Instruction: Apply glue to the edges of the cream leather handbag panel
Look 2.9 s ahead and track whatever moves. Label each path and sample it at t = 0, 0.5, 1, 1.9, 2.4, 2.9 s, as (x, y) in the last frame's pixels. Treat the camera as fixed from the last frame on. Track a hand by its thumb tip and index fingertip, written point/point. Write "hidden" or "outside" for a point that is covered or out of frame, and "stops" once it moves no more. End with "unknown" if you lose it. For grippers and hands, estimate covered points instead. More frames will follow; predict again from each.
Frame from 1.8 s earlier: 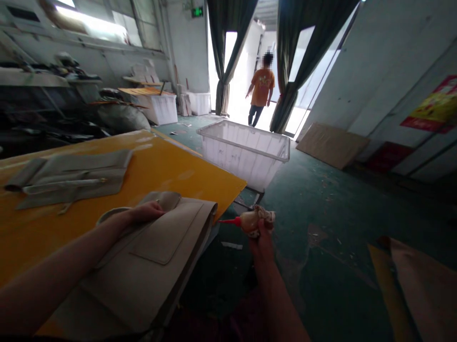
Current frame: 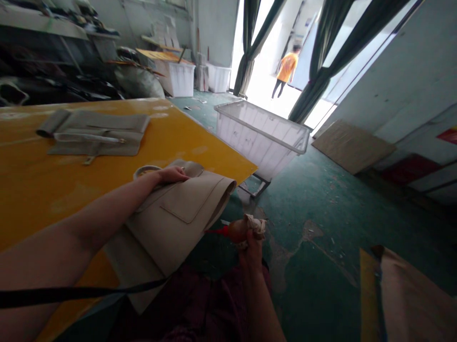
glue bottle with red nozzle: (241, 230) (241, 226) (245, 225) (226, 244) (245, 240) (264, 237)
cream leather handbag panel: (179, 219) (180, 210) (181, 208) (183, 208) (188, 194) (185, 207)
left hand: (192, 181)/(180, 183) (192, 172)/(183, 177) (193, 172)/(182, 175) (192, 171)/(183, 176) (194, 151)/(179, 158) (162, 183)/(149, 198)
right hand: (248, 229)/(252, 220) (247, 225)/(253, 217) (253, 224)/(257, 216) (236, 239)/(241, 230) unknown

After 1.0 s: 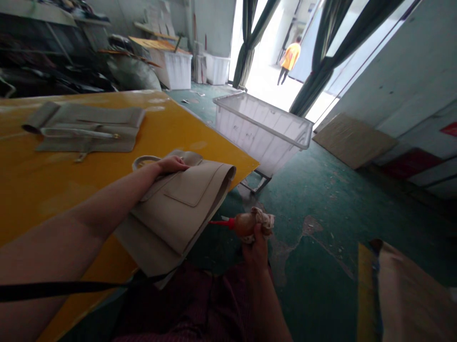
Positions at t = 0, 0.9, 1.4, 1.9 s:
glue bottle with red nozzle: (247, 224) (228, 243) (247, 240) (267, 237)
cream leather handbag panel: (180, 207) (182, 207) (187, 193) (185, 207)
left hand: (192, 169)/(181, 173) (191, 168)/(181, 173) (192, 148)/(177, 155) (158, 182)/(145, 198)
right hand: (255, 223)/(259, 214) (238, 239)/(242, 228) unknown

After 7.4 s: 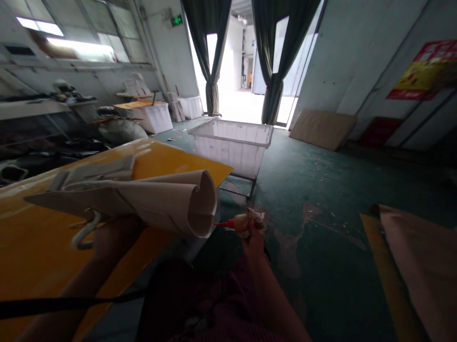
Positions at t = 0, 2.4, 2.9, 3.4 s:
glue bottle with red nozzle: (243, 223) (181, 252) (235, 226) (236, 203)
cream leather handbag panel: (156, 201) (157, 223) (157, 214) (154, 221)
left hand: (142, 222)/(141, 222) (146, 211)/(150, 224) (129, 199)/(133, 202) (123, 210)/(124, 213)
right hand: (250, 220)/(252, 213) (192, 239)/(187, 235) (245, 221)/(238, 220) (242, 198)/(246, 194)

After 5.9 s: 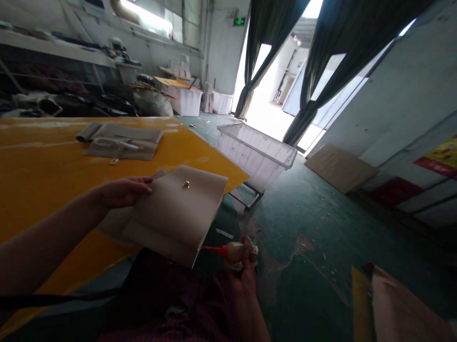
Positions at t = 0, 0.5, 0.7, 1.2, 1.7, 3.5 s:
glue bottle with red nozzle: hidden (245, 244) (254, 234) (248, 226) (246, 211) (243, 229)
cream leather handbag panel: (179, 214) (187, 201) (203, 168) (190, 192) hidden (190, 194)
left hand: (153, 193)/(160, 183) (192, 170)/(188, 169) (195, 141)/(190, 144) (177, 193)/(170, 192) unknown

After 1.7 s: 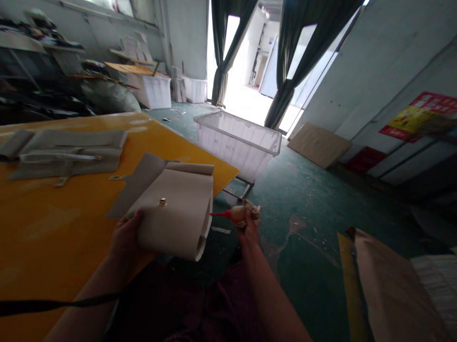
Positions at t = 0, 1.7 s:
glue bottle with red nozzle: (241, 214) (241, 237)
right hand: (248, 210)/(251, 205) (251, 232)/(251, 224)

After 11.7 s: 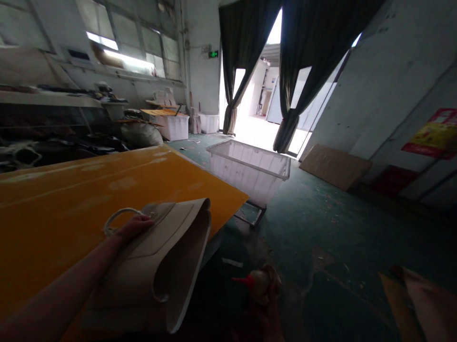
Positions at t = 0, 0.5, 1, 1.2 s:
glue bottle with red nozzle: (261, 282) (252, 230) (249, 233) (249, 239)
cream leather handbag panel: (157, 261) (159, 270) (163, 273) (162, 273)
left hand: (152, 220)/(149, 227) (166, 225)/(156, 230) stops
right hand: (273, 278)/(265, 269) (261, 225)/(258, 220) (255, 228)/(257, 222) (254, 234)/(257, 228)

